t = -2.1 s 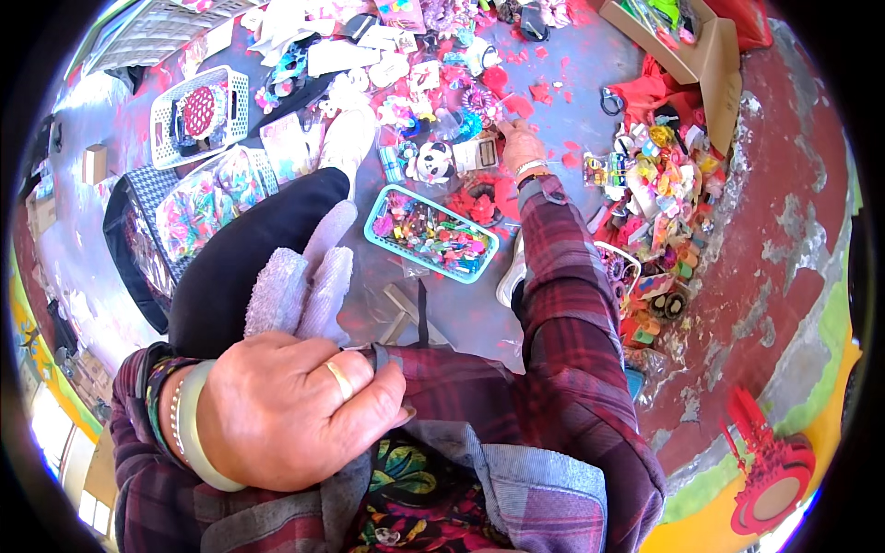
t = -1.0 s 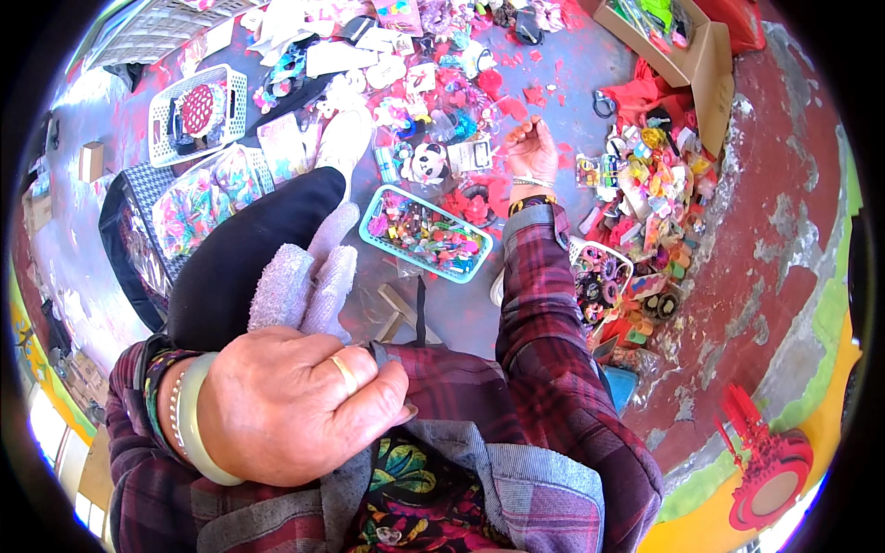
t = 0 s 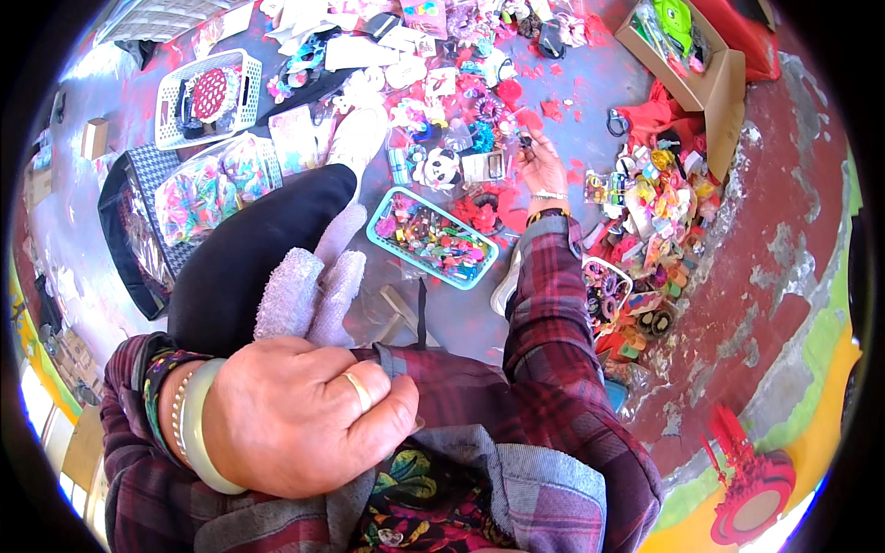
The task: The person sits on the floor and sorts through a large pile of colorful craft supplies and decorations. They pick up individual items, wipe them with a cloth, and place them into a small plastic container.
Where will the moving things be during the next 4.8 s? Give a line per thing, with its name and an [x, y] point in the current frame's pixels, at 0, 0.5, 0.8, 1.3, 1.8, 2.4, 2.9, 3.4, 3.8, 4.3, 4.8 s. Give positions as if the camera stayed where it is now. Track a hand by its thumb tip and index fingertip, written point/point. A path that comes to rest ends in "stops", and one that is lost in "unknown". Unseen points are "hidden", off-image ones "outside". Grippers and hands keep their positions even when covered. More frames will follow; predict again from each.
lavender fluffy cloth: [312, 283] [325, 302] [320, 305] [310, 297] [311, 292] [332, 301] [338, 302] [334, 296] [330, 301] [330, 296] [321, 292]
small dark hair clip: [526, 141] [523, 159] [494, 180] hidden hidden hidden hidden hidden hidden hidden hidden
shiny teal ball ornament: [481, 135] [481, 135] [481, 135] [484, 138] [495, 131] [532, 166] [545, 171] [524, 185] [547, 186] [634, 207] [697, 228]
left hand: [375, 416]/[392, 397] [397, 422]/[402, 405] [379, 432]/[400, 412] [374, 426]/[389, 408] [383, 428]/[396, 402] [389, 434]/[414, 410] [395, 434]/[417, 414] [402, 429]/[420, 403] [400, 430]/[417, 404] [395, 430]/[413, 404] [380, 420]/[401, 399]
right hand: [537, 142]/[534, 132] [534, 162]/[534, 146] [499, 183]/[495, 176] [484, 153]/[491, 132] [504, 138]/[509, 121] [547, 162]/[538, 155] [548, 179]/[557, 169] [523, 186]/[541, 172] [554, 186]/[565, 178] [659, 200]/[661, 195] [496, 156]/[504, 152]

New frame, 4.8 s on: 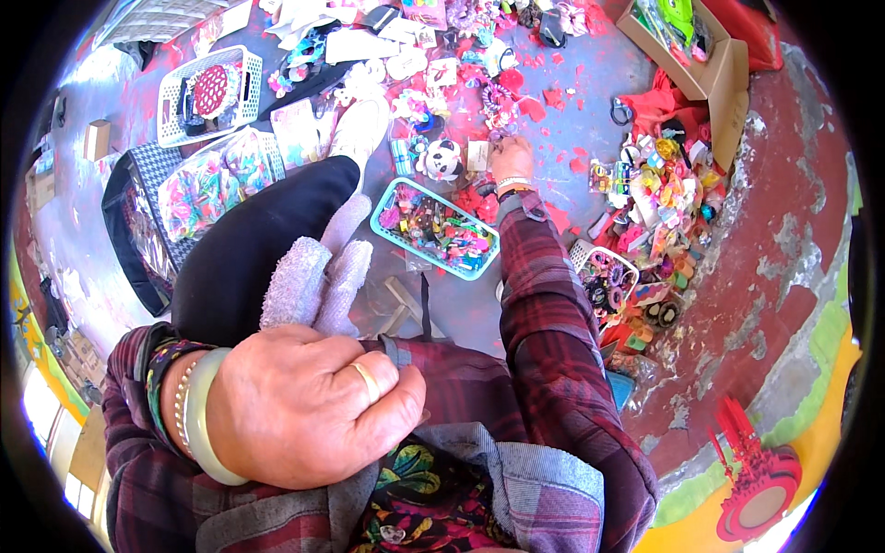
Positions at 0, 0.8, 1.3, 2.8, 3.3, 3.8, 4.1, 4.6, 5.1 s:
lavender fluffy cloth: [317, 276] [307, 267] [308, 267] [538, 341] [629, 360] [676, 328] [706, 342] [485, 255] [509, 265]
bunch of pink hair ties: [496, 116] [487, 99] [516, 158] outside outside outside outside outside outside
left hand: [378, 407]/[399, 385] [387, 404]/[395, 370] [394, 396]/[401, 366] [360, 271]/[636, 307] [496, 187]/[556, 196] [495, 205]/[562, 216] [489, 189]/[562, 227] [460, 197]/[509, 257] [525, 251]/[553, 276]
right hand: [497, 144]/[504, 141] [501, 122]/[497, 108] [548, 123]/[546, 120] [610, 294]/[593, 277] [740, 379]/[738, 335] [762, 378]/[764, 352] [790, 396]/[800, 350] [696, 486]/[709, 408] [604, 333]/[628, 321]

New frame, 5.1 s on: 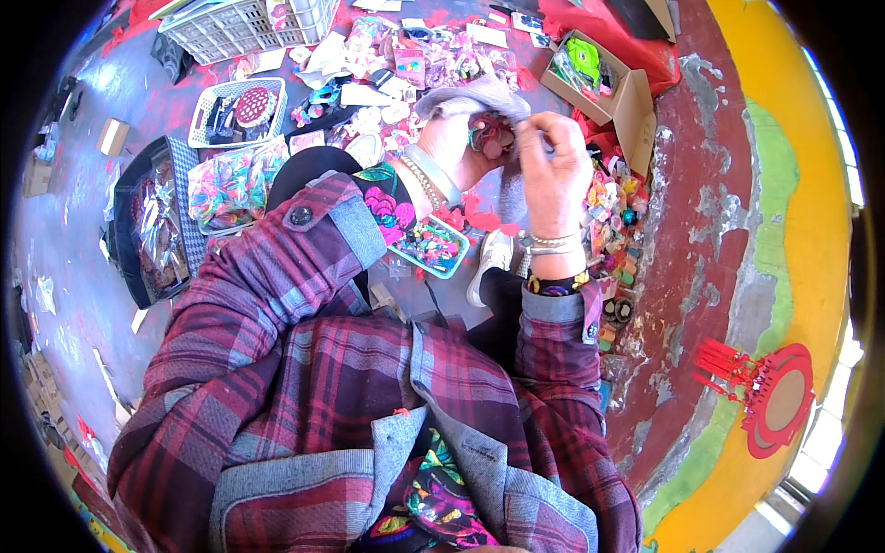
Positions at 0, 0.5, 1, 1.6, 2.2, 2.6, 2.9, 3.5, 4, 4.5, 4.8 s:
lavender fluffy cloth: [487, 102] [596, 161] [498, 141] [505, 158] [531, 117] [518, 150] [515, 144] [516, 139] [505, 144] [523, 149] [506, 139]
bunch of pink hair ties: [489, 135] [499, 165] [505, 153] [511, 138] hidden hidden hidden hidden [521, 140] [531, 120] [535, 140]
left hand: [491, 96]/[502, 104] [487, 126]/[512, 150] [480, 98]/[507, 106] [506, 117]/[509, 109] [520, 141]/[521, 131] [504, 112]/[502, 104] [500, 101]/[498, 96] [511, 95]/[529, 110] [504, 122]/[521, 120] [495, 98]/[519, 97] [502, 136]/[523, 101]
right hand: [530, 128]/[538, 121] [629, 151]/[620, 144] [531, 129]/[532, 110] [538, 141]/[512, 119] [530, 130]/[530, 115] [561, 131]/[547, 117] [549, 128]/[547, 115] [553, 122]/[538, 107] [559, 123]/[540, 109] [587, 126]/[603, 123] [540, 119]/[544, 108]

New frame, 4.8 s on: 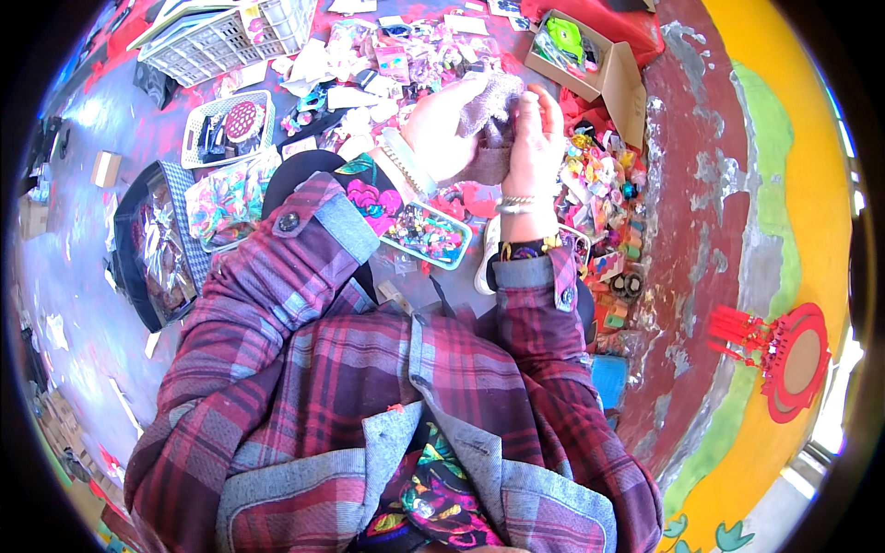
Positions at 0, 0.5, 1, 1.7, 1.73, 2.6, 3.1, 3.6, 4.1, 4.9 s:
lavender fluffy cloth: [492, 122] [490, 138] [498, 144] [490, 162] [487, 158] [338, 178] [308, 193] [315, 196] [330, 195] [322, 200]
bunch of pink hair ties: [522, 120] [530, 146] [683, 252] [554, 304] [546, 301] hidden hidden hidden hidden hidden
white card packet: hidden hidden [453, 171] [453, 171] [453, 171] [453, 171] [436, 174] [471, 133] [495, 136] [592, 155]
left hand: [487, 119]/[504, 82] [488, 140]/[508, 92] [481, 92]/[494, 91] [478, 126]/[483, 120] [477, 125]/[482, 120] [266, 145]/[290, 123] [240, 211]/[254, 168] [250, 210]/[262, 170] [268, 208]/[277, 170] [264, 215]/[272, 178]
right hand: [524, 99]/[527, 88] [563, 136]/[540, 123] [691, 234]/[684, 222] [577, 308]/[573, 304] [574, 304]/[569, 300] [516, 154]/[510, 143] [442, 171]/[437, 161] [488, 146]/[482, 138] [514, 142]/[516, 141] [581, 180]/[584, 172]

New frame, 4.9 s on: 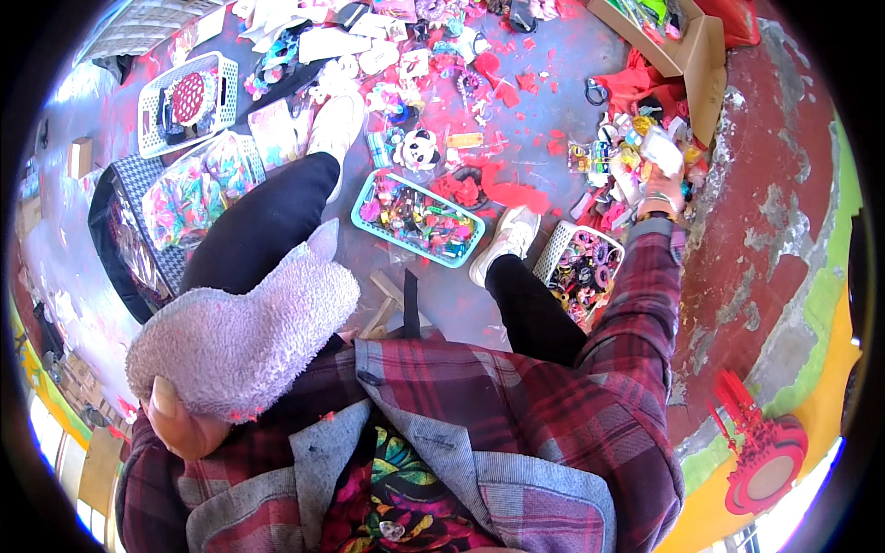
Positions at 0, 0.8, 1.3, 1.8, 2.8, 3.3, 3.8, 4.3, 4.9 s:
lavender fluffy cloth: [243, 339] [237, 341] [234, 343] [241, 341] [243, 348] [293, 303] [359, 309] [283, 288] [189, 308]
yellow-orange hair clip: [466, 140] [458, 151] [560, 147] hidden hidden hidden hidden hidden hidden
dark furry scrunchie: [466, 180] [466, 180] [466, 180] [466, 180] [551, 162] [629, 271] [625, 350] hidden hidden
left hand: [181, 405]/[170, 343] [176, 395]/[168, 337] [175, 395]/[169, 339] [176, 397]/[172, 341] [145, 393]/[167, 309] [180, 283]/[214, 243] [250, 274]/[297, 243] [153, 303]/[157, 258] [97, 353]/[98, 295]
right hand: [639, 177]/[644, 166] [468, 148]/[476, 134] [564, 157]/[565, 150] [547, 162]/[545, 157] [573, 162]/[571, 155] [629, 285]/[626, 287] [618, 360]/[614, 355] [673, 268]/[667, 263] [415, 123]/[431, 125]

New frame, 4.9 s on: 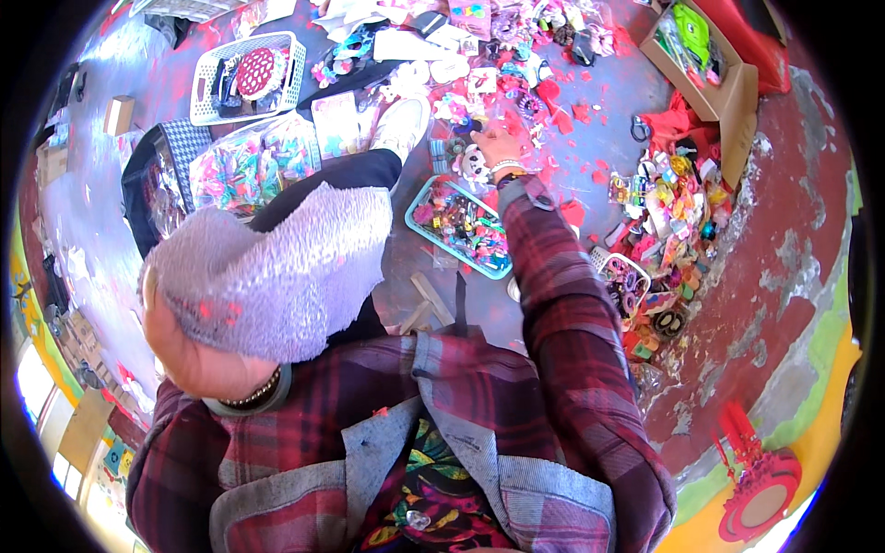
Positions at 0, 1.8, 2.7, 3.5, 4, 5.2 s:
lavender fluffy cloth: [274, 274] [320, 276] [290, 281] [301, 285] [299, 283] [317, 280]
blue hair tie: [466, 129] hidden [468, 114] [556, 155] [530, 129] [566, 142]
purple spiral hair tie: [528, 105] [528, 105] [528, 105] [528, 105] [531, 107] [561, 128]
left hand: [143, 309]/[162, 241] [230, 294]/[287, 208] [247, 339]/[283, 263] [255, 339]/[280, 273] [245, 337]/[258, 282] [316, 344]/[300, 305]
right hand: [472, 135]/[484, 139] [711, 1]/outside [470, 134]/[475, 125] [551, 160]/[550, 160] [534, 127]/[527, 124] [564, 131]/[564, 129]

